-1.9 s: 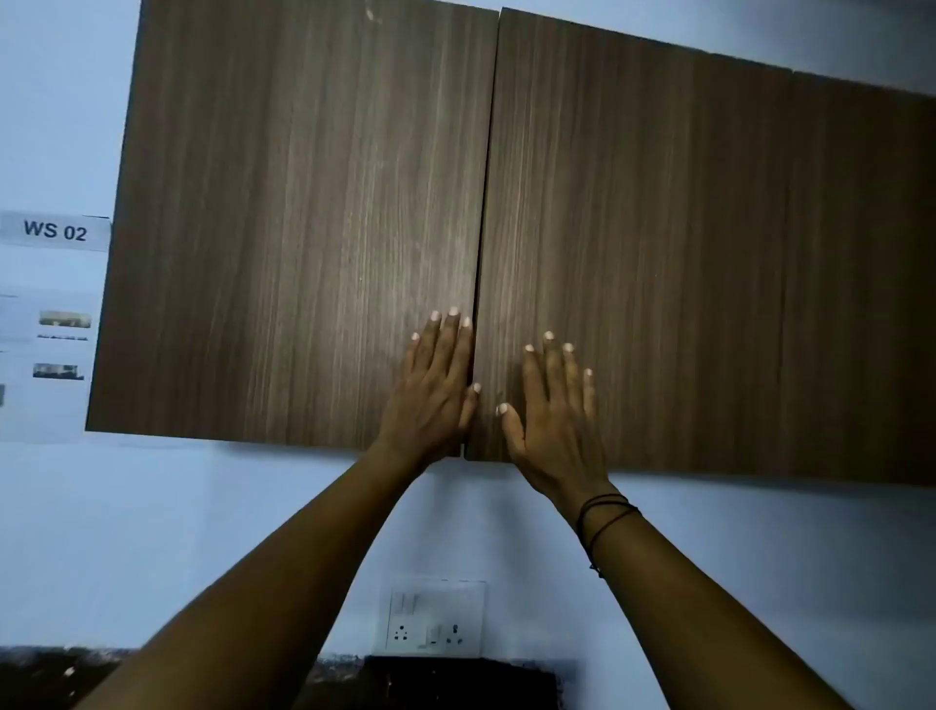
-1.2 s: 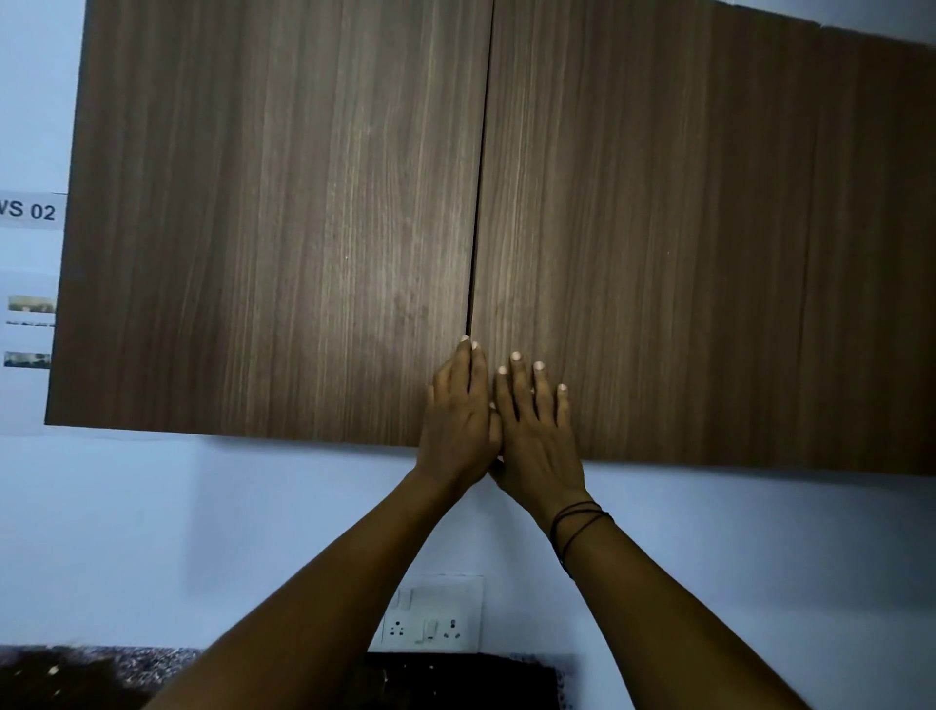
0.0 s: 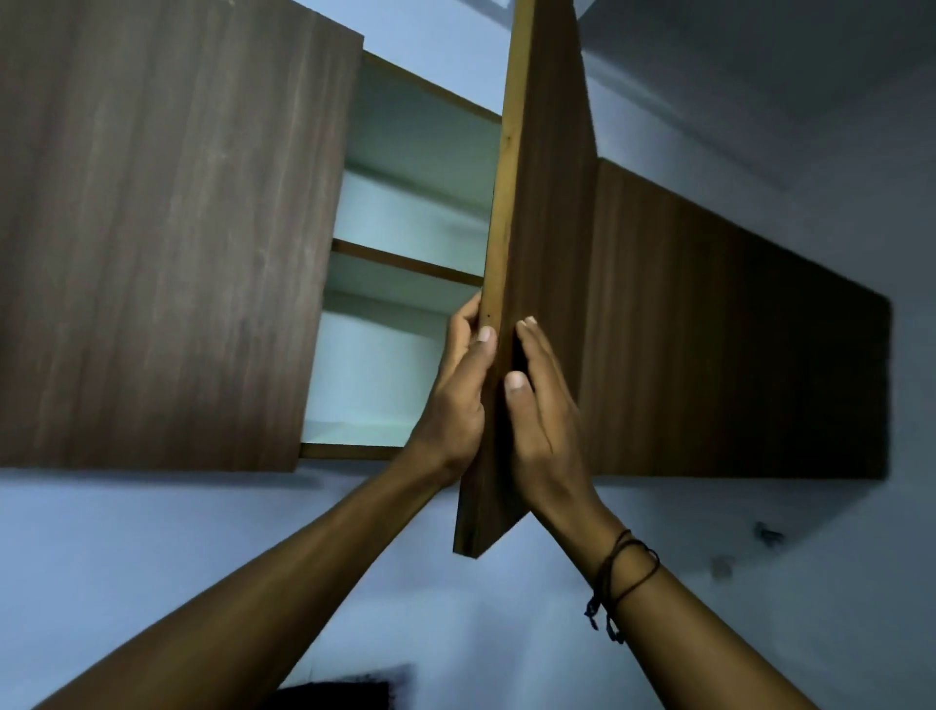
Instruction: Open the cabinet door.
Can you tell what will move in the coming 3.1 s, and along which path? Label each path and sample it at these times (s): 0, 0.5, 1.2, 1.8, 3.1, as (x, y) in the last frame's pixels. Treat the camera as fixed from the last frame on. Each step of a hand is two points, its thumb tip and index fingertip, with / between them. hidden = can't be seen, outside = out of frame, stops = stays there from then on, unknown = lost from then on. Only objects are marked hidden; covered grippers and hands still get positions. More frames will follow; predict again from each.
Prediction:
wood-grain cabinet door with white inner face: (538, 271) (681, 263) (743, 296) (761, 290) (761, 290)
wood-grain cabinet door with white inner face: (168, 234) (168, 234) (168, 234) (168, 234) (97, 212)
left hand: (490, 332)/(497, 298) (746, 358)/(723, 294) (926, 412)/(907, 349) (761, 390)/(753, 335) (299, 374)/(294, 324)
right hand: (511, 372)/(518, 321) (768, 373)/(720, 340) outside/(921, 410) (796, 402)/(815, 345) (302, 367)/(305, 344)

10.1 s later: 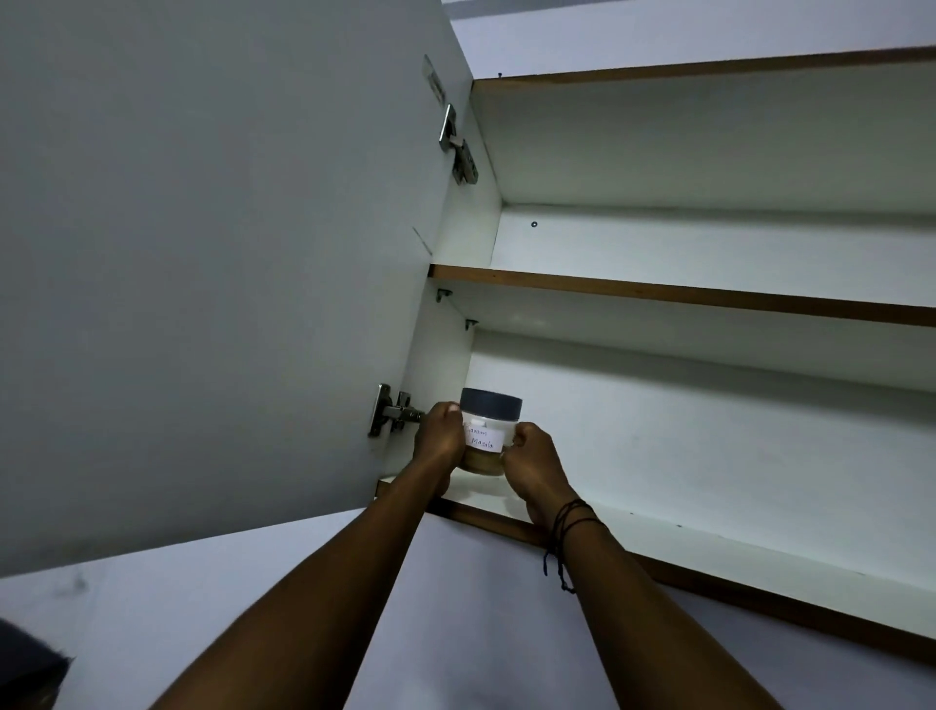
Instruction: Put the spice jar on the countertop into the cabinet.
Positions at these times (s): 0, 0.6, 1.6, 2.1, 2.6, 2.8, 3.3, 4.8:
grey-lidded jar of tan masala powder: (487, 432) (474, 447) (471, 440) stops
steel-lidded jar of orange chilli powder: outside outside outside outside outside outside outside (582, 504)
left hand: (449, 406)/(467, 411) (446, 441)/(450, 446) outside outside outside outside outside (549, 452)/(537, 468)
right hand: (503, 455)/(498, 435) (491, 476)/(476, 459) outside outside outside outside outside (618, 483)/(610, 470)

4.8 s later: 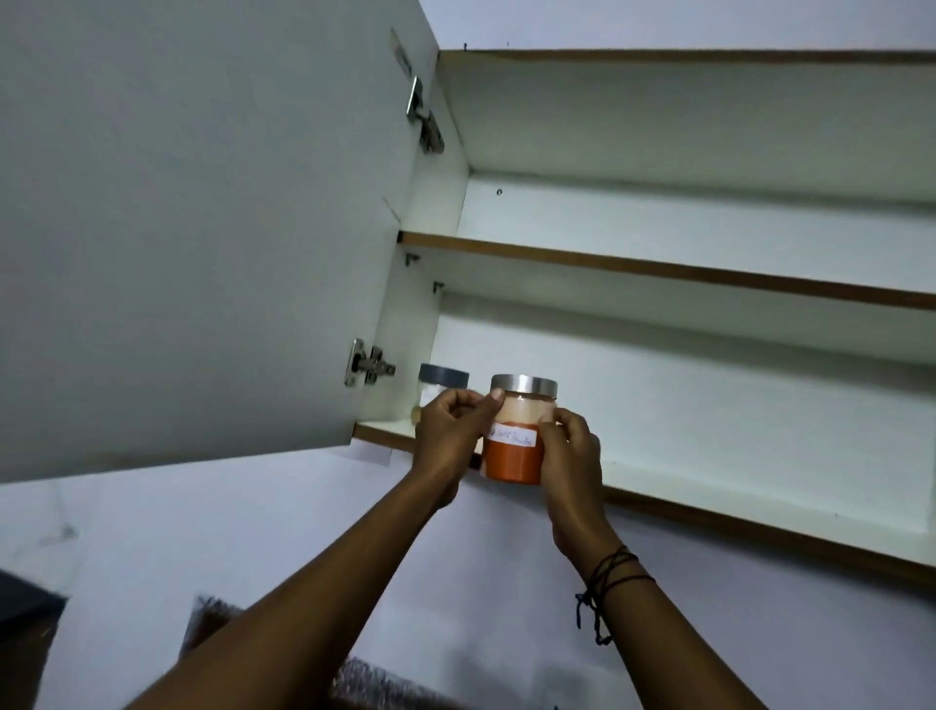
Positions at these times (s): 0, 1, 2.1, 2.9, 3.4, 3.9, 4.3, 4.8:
steel-lidded jar of orange chilli powder: (518, 429) (491, 405) stops
steel-lidded glass jar of cloves: outside outside outside outside outside outside outside (595, 700)
left hand: (497, 393)/(489, 407) (470, 399)/(480, 388) outside outside outside outside outside (544, 599)/(564, 597)
right hand: (551, 416)/(546, 408) (491, 421)/(486, 399) outside outside outside outside outside (602, 698)/(603, 642)

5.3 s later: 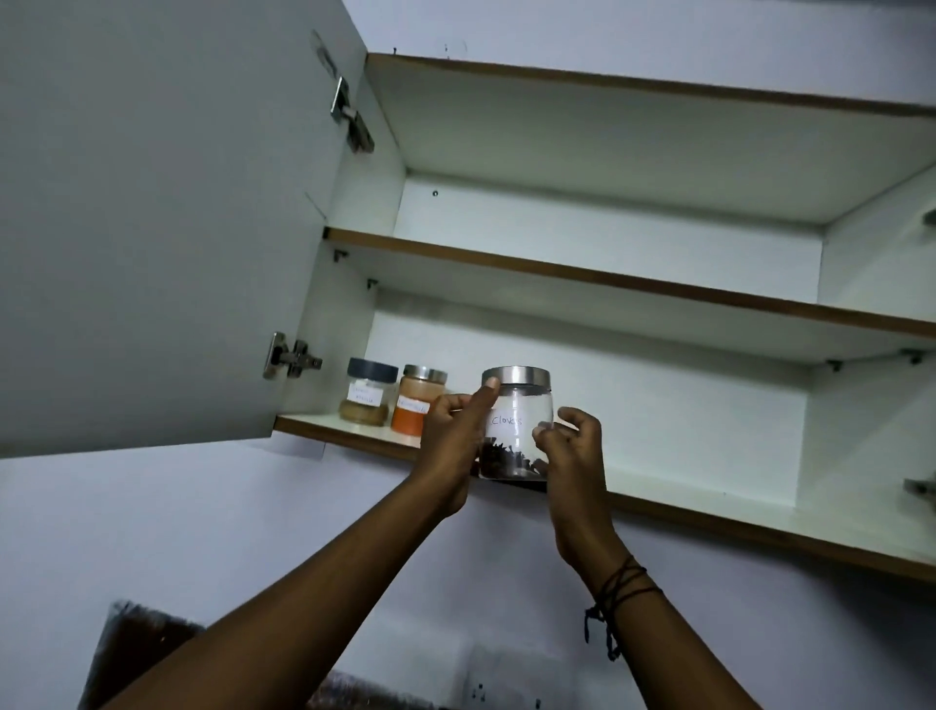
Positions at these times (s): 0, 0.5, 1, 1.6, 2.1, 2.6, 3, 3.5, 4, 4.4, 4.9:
steel-lidded glass jar of cloves: (515, 423) (493, 381) (478, 402) (474, 409) stops
grey-lidded jar of black pepper: outside outside outside outside outside outside outside outside outside outside (481, 613)
left hand: (498, 382)/(486, 403) (466, 387)/(476, 370) (456, 406)/(458, 386) (454, 403)/(466, 391) (441, 584)/(453, 571) outside outside outside outside outside (455, 574)/(452, 587)
right hand: (539, 429)/(549, 409) (516, 398)/(512, 389) (487, 424)/(495, 407) (486, 423)/(486, 417) (474, 606)/(477, 576) outside outside outside outside outside (511, 628)/(517, 579)

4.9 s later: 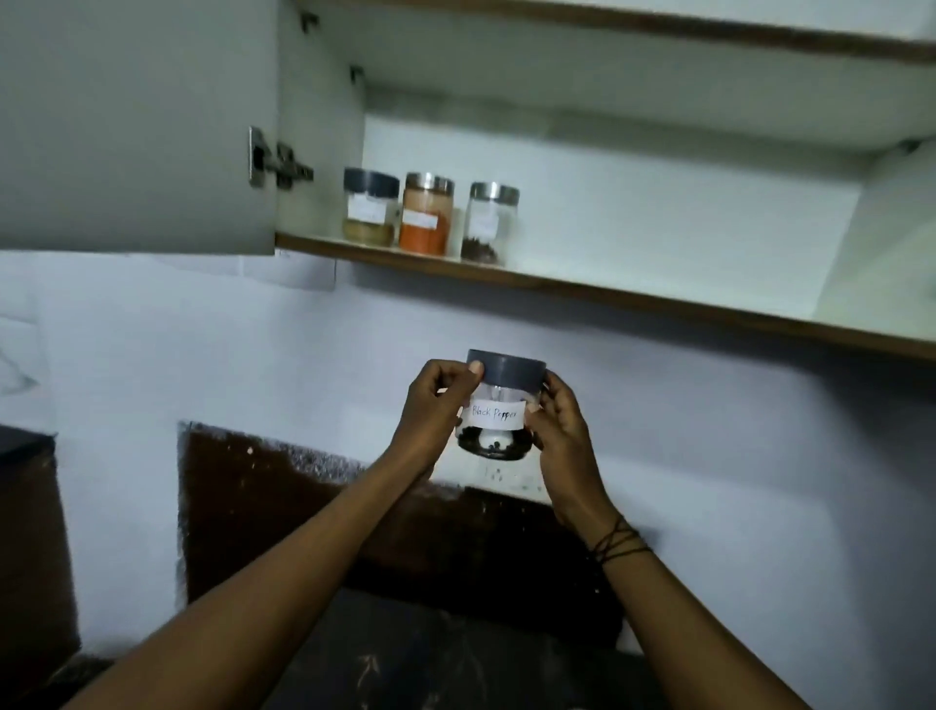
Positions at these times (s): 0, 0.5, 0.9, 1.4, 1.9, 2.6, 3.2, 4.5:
grey-lidded jar of black pepper: (500, 405) (584, 178) (563, 209) (561, 234) stops
left hand: (475, 366)/(473, 377) (564, 143)/(550, 158) (531, 209)/(540, 188) (547, 246)/(568, 233) (565, 226)/(569, 214) (619, 526)/(631, 515) outside outside
right hand: (529, 407)/(534, 369) (631, 172)/(628, 182) (591, 234)/(582, 212) (567, 259)/(571, 247) (598, 251)/(589, 236) (621, 546)/(613, 511) outside outside

